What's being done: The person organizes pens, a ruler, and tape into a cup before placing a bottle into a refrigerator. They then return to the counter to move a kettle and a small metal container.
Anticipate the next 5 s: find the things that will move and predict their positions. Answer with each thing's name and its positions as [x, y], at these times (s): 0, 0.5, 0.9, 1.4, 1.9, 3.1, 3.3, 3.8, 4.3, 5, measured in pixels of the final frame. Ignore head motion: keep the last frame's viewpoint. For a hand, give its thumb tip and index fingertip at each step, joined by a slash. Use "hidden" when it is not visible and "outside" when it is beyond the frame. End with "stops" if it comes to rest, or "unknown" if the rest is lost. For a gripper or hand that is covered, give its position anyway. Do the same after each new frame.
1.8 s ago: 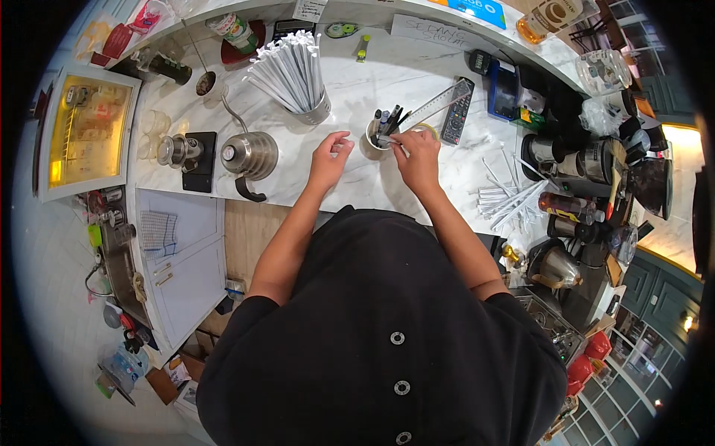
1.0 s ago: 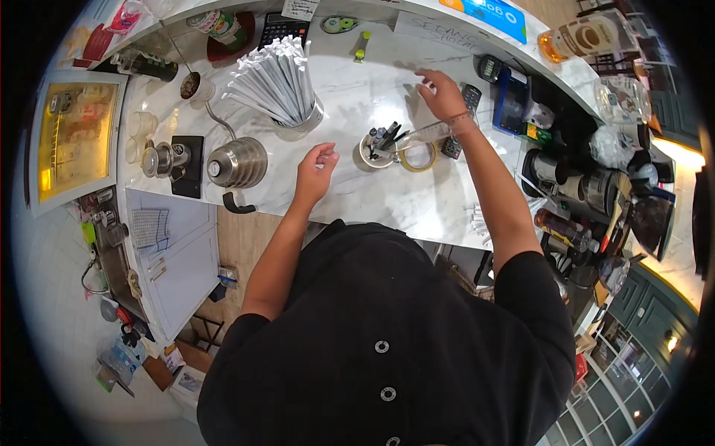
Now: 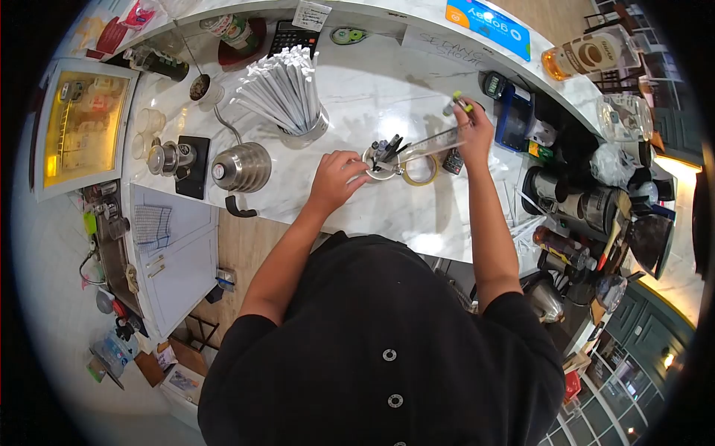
white cup holding pens and a ruler: [381, 162] [375, 161] [365, 163] [365, 164] [364, 166] [353, 165] [338, 166] [323, 165] stops
small lime-green and black stapler: [458, 104] [412, 186] [370, 171] [365, 173] [364, 172] [361, 171] [348, 169] [333, 166] stops
green and black oval case: [347, 36] [347, 36] [347, 36] [347, 36] [347, 36] [347, 36] [347, 36] [347, 36] [350, 43] [365, 126]
left hand: [366, 182]/[364, 170] [365, 186]/[361, 177] [355, 188]/[349, 177] [353, 189]/[349, 175] [354, 187]/[351, 166] [342, 186]/[338, 176] [331, 188]/[326, 178] [328, 191]/[318, 174] [321, 196]/[308, 178] [314, 197]/[305, 189]
right hand: [453, 109]/[457, 101] [418, 188]/[424, 175] [366, 178]/[372, 164] [370, 186]/[372, 174] [373, 186]/[372, 176] [419, 151]/[423, 145] [401, 125]/[417, 106] [367, 70]/[373, 49] [355, 62]/[354, 46] [363, 144]/[368, 130]

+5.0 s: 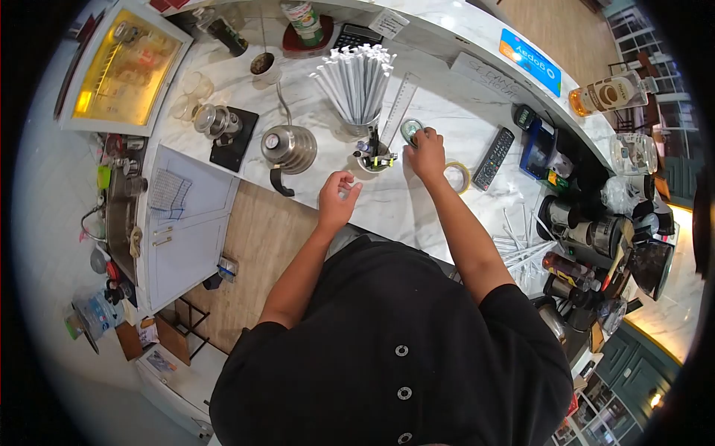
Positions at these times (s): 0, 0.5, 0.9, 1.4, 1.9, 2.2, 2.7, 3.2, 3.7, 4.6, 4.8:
white cup holding pens and a ruler: [372, 158] [372, 158] [372, 158] [370, 159] [372, 160] [373, 159] [376, 157] [393, 160] [454, 135] [496, 137] [494, 142]
green and black oval case: [412, 133] [439, 153] [406, 163] [369, 157] [367, 158] [371, 156] [374, 155] [393, 160] hidden hidden hidden
left hand: [359, 187]/[351, 177] [357, 203]/[349, 192] [360, 193]/[354, 177] [352, 172]/[351, 155] [354, 166]/[355, 150] [352, 159]/[356, 145] [346, 163]/[350, 153] [352, 167]/[354, 157] [381, 173]/[379, 163] [418, 170]/[415, 159] [419, 170]/[416, 159]
right hand: [408, 148]/[415, 137] [427, 168]/[449, 138] [398, 181]/[422, 147] [373, 177]/[379, 146] [372, 178]/[372, 146] [370, 180]/[398, 147] [366, 173]/[395, 138] [388, 178]/[404, 147] [449, 147]/[469, 125] [490, 146]/[510, 131] [488, 153]/[510, 136]

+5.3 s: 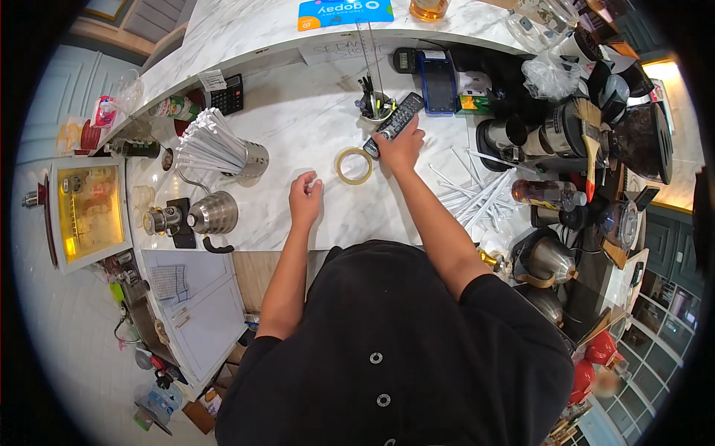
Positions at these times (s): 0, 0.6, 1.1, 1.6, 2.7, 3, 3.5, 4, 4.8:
white cup holding pens and a ruler: [375, 109] [375, 109] [375, 109] [375, 100] [396, 94] stops
black remote control: [393, 125] [414, 105] [416, 102] [419, 116] stops
clear bottle of amber syrup: [429, 7] [429, 7] [429, 7] [429, 7] [429, 7] [429, 7] outside outside [233, 259]
left hand: [318, 182]/[313, 173] [323, 185]/[316, 176] [325, 187]/[319, 176] [323, 188]/[316, 178] [326, 192]/[320, 182] [336, 186]/[332, 174] [354, 140]/[348, 127] [341, 162]/[334, 149] [237, 278]/[244, 269]
right hand: [376, 136]/[419, 116] [414, 133]/[430, 124] [409, 129]/[430, 115] [368, 117]/[391, 76] [407, 146]/[428, 120] [434, 127]/[444, 116] outside outside [228, 303]/[209, 250]

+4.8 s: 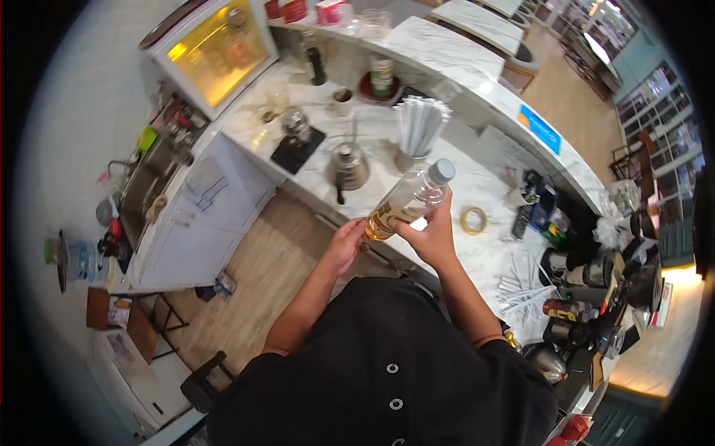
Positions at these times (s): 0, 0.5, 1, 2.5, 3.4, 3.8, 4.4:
clear bottle of amber syrup: [409, 201] [267, 206] [215, 132] [208, 98] [189, 105] [176, 86] [209, 55]
left hand: [363, 222]/[371, 221] [255, 230]/[263, 230] [221, 161]/[228, 161] [209, 98]/[199, 95] [195, 122]/[191, 120] [178, 129]/[178, 126] [169, 123]/[167, 119]
right hand: [393, 224]/[429, 176] [244, 220]/[252, 182] [215, 141]/[220, 114] [208, 106]/[221, 84] [190, 116]/[196, 93] [176, 95]/[182, 76] [208, 59]/[219, 43]

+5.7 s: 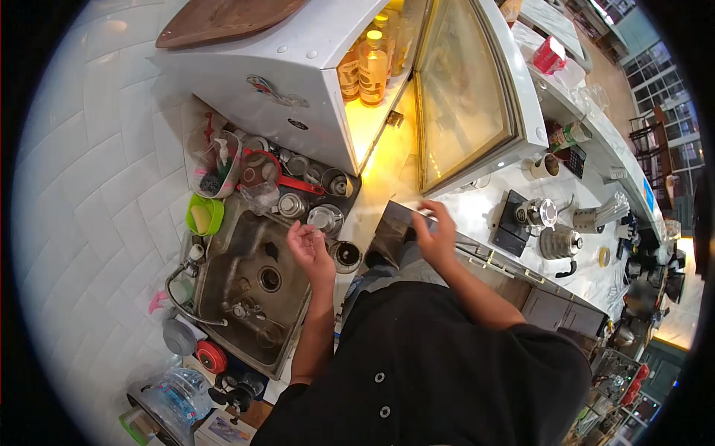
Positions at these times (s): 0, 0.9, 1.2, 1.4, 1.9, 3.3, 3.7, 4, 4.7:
glass mini-fridge door: [471, 95] [415, 82] [395, 79] [394, 76] [386, 72] stops
round metal coffee dripper lid: [545, 213] [545, 213] [545, 213] [545, 213] [545, 213] [545, 213] [546, 211] [555, 209] [523, 254]
left hand: [317, 233]/[299, 222] [339, 225]/[320, 211] [327, 237]/[307, 225] [324, 243]/[306, 231] [390, 245]/[375, 228] [525, 215]/[522, 202] [524, 210]/[522, 205] [520, 212]/[518, 202] [515, 227]/[514, 213]
right hand: [415, 215]/[421, 204] [392, 171]/[411, 146] [366, 163]/[386, 138] [359, 160]/[380, 137] [461, 236]/[464, 217] [551, 226]/[547, 227] [553, 227]/[549, 228] [559, 229]/[554, 230] [524, 269]/[517, 269]

